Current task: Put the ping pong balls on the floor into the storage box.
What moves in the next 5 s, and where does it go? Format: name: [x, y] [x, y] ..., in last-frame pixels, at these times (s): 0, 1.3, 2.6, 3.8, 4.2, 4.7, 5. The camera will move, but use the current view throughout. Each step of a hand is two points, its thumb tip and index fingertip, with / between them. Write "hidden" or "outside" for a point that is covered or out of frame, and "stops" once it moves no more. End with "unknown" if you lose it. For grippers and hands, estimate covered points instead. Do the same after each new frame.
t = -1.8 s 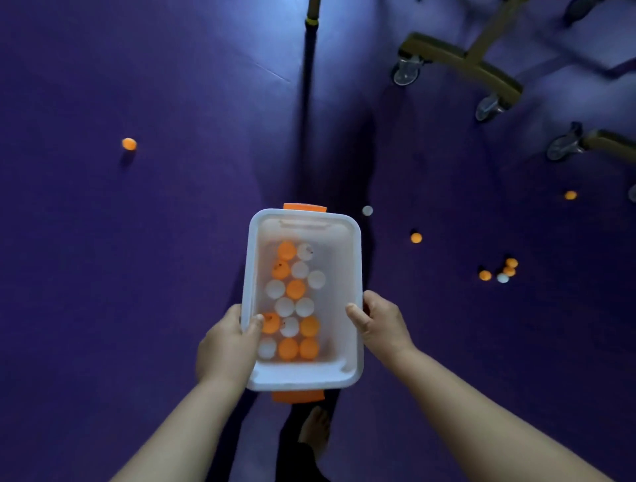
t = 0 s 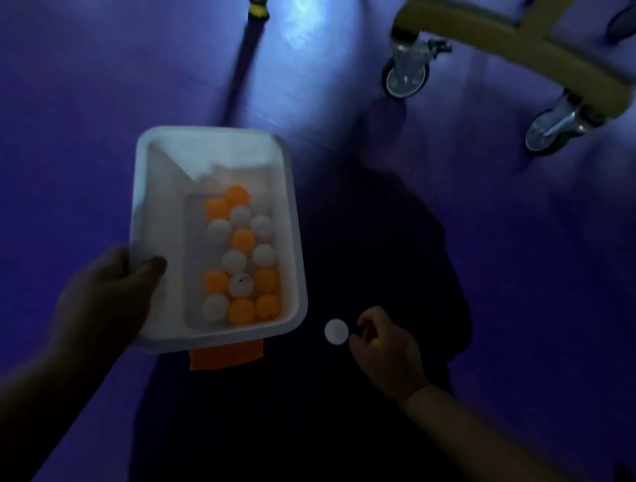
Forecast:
clear storage box with orange latches: [219, 241] [390, 317] [589, 399] outside stops
orange ping pong ball: outside outside outside outside [623, 430] hidden hidden
left hand: [118, 265]/[114, 265] [337, 294]/[330, 300] [581, 399]/[550, 376] outside outside outside outside
right hand: [350, 336]/[358, 331] [481, 329]/[474, 312] outside outside outside outside outside

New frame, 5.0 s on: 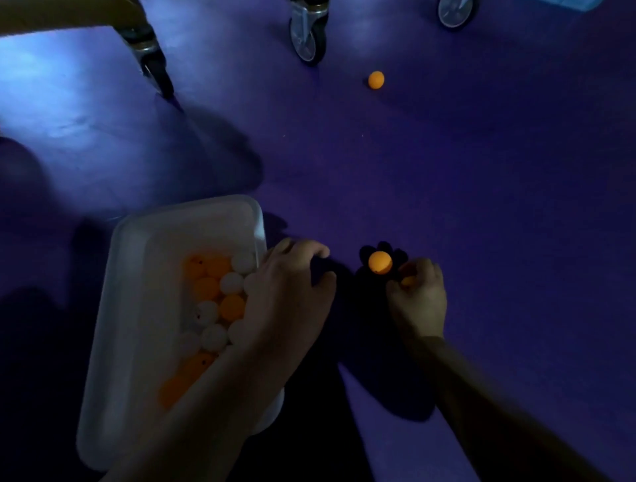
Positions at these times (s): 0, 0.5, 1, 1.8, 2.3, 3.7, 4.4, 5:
clear storage box with orange latches: [179, 330] [179, 330] [179, 330] [179, 330] [179, 330] [179, 330] [179, 330] [67, 303]
orange ping pong ball: [408, 282] [390, 251] [195, 293] hidden hidden hidden hidden hidden
orange ping pong ball: [380, 262] [370, 234] [231, 245] hidden hidden hidden hidden hidden
orange ping pong ball: [376, 79] [376, 79] [376, 79] [376, 79] [376, 79] [401, 152] [180, 282] [66, 297]
left hand: [326, 267]/[327, 247] [316, 267]/[326, 260] [341, 340]/[333, 337] [367, 209]/[363, 183] [352, 187]/[346, 176] [346, 196]/[345, 191] [157, 216]/[171, 206] outside
right hand: [394, 282]/[403, 271] [362, 234]/[372, 231] [224, 256]/[198, 192] [411, 178]/[402, 165] [391, 121]/[378, 114] [388, 159]/[403, 143] [194, 277]/[220, 232] [148, 227]/[153, 229]

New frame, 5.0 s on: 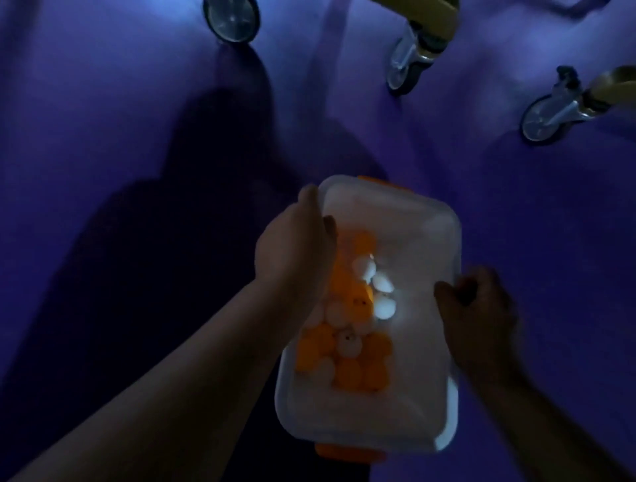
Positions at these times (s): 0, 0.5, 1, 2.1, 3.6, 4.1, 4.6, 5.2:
clear storage box with orange latches: [370, 314] [244, 325] hidden hidden outside outside outside hidden
right hand: [434, 279]/[453, 294] [162, 80]/[219, 60] unknown

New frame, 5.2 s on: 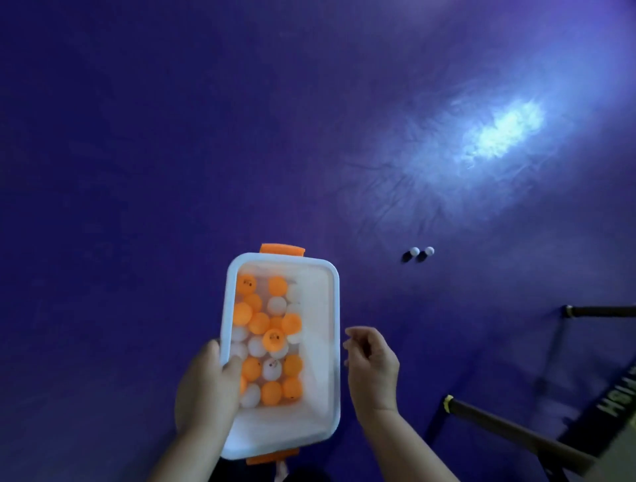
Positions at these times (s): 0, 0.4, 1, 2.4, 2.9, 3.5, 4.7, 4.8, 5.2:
clear storage box with orange latches: [281, 354] [376, 254] [460, 214] [411, 219] [418, 215] [492, 195] outside outside outside
orange ping pong ball: [274, 340] [371, 241] [457, 206] [410, 216] [416, 214] [487, 191] outside outside outside
orange ping pong ball: [291, 323] [387, 235] [469, 205] [415, 216] [422, 214] [495, 192] outside outside outside
white ping pong ball: [414, 251] [414, 251] hidden hidden hidden [458, 196] outside outside outside
white ping pong ball: [429, 250] [429, 250] [429, 250] [429, 250] [435, 246] [485, 203] outside outside outside
left hand: [232, 352]/[224, 368] [342, 233]/[335, 239] [440, 194]/[426, 193] [401, 213]/[401, 211] [407, 209]/[407, 207] [478, 182]/[477, 183] outside outside outside
right hand: [354, 343]/[344, 336] [433, 286]/[432, 273] [509, 242]/[508, 231] [424, 250]/[426, 252] [433, 241]/[438, 247] [502, 213]/[509, 213] outside outside outside

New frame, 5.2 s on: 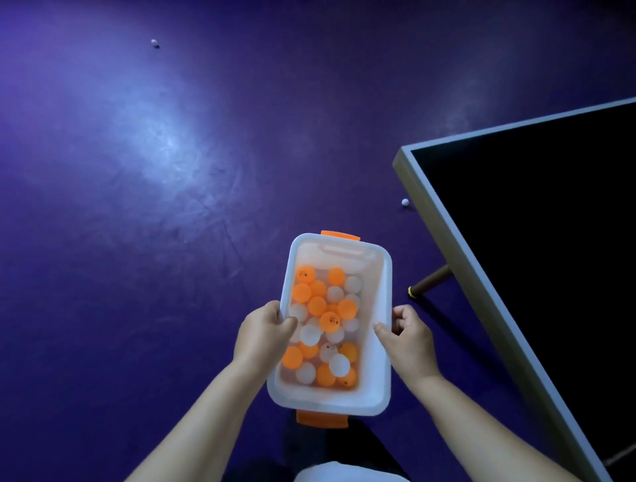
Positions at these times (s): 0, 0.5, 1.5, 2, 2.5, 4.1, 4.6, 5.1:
clear storage box with orange latches: [333, 324] [311, 222] [361, 138] [386, 131] [378, 165] [409, 227] [424, 241] [438, 254]
orange ping pong ball: [330, 322] [295, 165] [374, 53] [408, 48] [404, 111] [436, 176] [440, 192] [444, 208]
orange ping pong ball: [347, 309] [315, 175] [382, 82] [410, 79] [404, 127] [435, 194] [442, 210] [449, 225]
white ping pong ball: [310, 335] [279, 173] [362, 53] [398, 45] [397, 108] [429, 173] [434, 191] [439, 208]
white ping pong ball: [339, 365] [301, 192] [371, 66] [399, 55] [398, 115] [432, 178] [437, 197] [441, 214]
white ping pong ball: [405, 202] [405, 202] [405, 202] [405, 202] [405, 202] [414, 195] [424, 207] [434, 219]
left hand: [291, 317]/[281, 329] [264, 160]/[252, 159] [353, 44]/[350, 37] [397, 37]/[395, 38] [394, 103]/[394, 102] [431, 171]/[428, 172] unknown
right hand: [375, 324]/[385, 322] [332, 171]/[340, 168] [397, 67]/[404, 69] [420, 63]/[427, 63] [420, 136]/[417, 139] [448, 189]/[442, 193] [469, 248]/[463, 244] [475, 250]/[472, 258]

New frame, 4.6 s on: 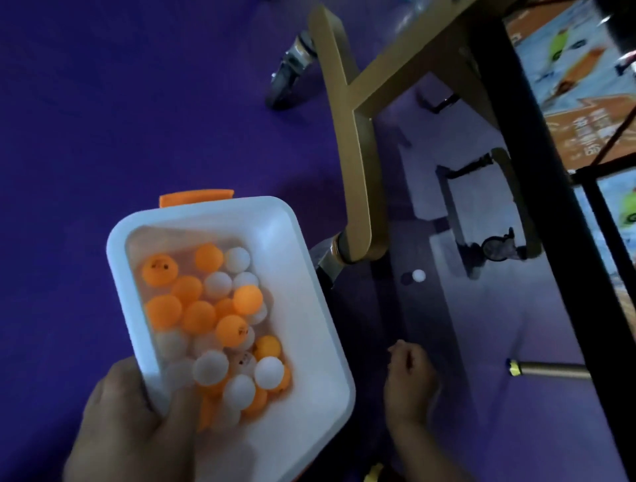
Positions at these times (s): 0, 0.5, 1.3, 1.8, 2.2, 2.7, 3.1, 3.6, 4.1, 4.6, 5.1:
clear storage box with orange latches: [216, 380] [246, 326] [219, 311] [219, 311] [219, 311] [219, 311] [219, 311] [219, 311] [219, 311] [219, 311] [242, 329]
orange ping pong ball: [159, 403] [224, 350] hidden hidden hidden hidden hidden hidden hidden hidden hidden
orange ping pong ball: [208, 341] [242, 304] [247, 300] [247, 300] [247, 300] [247, 300] [247, 300] [247, 300] [247, 300] hidden hidden
white ping pong ball: [128, 448] [210, 375] hidden hidden hidden hidden hidden hidden hidden [227, 372] [187, 362]
white ping pong ball: [208, 458] [257, 382] hidden hidden hidden hidden hidden hidden hidden [275, 379] [243, 368]
white ping pong ball: outside [230, 405] [256, 406] [256, 406] [256, 406] [256, 406] [256, 406] [256, 406] [256, 406] [256, 406] [213, 386]
white ping pong ball: [418, 275] [418, 275] [418, 275] [418, 275] [418, 275] [418, 275] [418, 275] [416, 305] [402, 305] [343, 347] [247, 325]
right hand: [400, 342]/[385, 353] [387, 315]/[378, 316] [411, 299]/[410, 319] [405, 284]/[411, 284] [402, 279]/[413, 267] [410, 285]/[408, 284] [402, 293]/[407, 289] [413, 311]/[419, 304] [401, 301]/[403, 306] [342, 354]/[356, 329] [285, 321]/[283, 310]

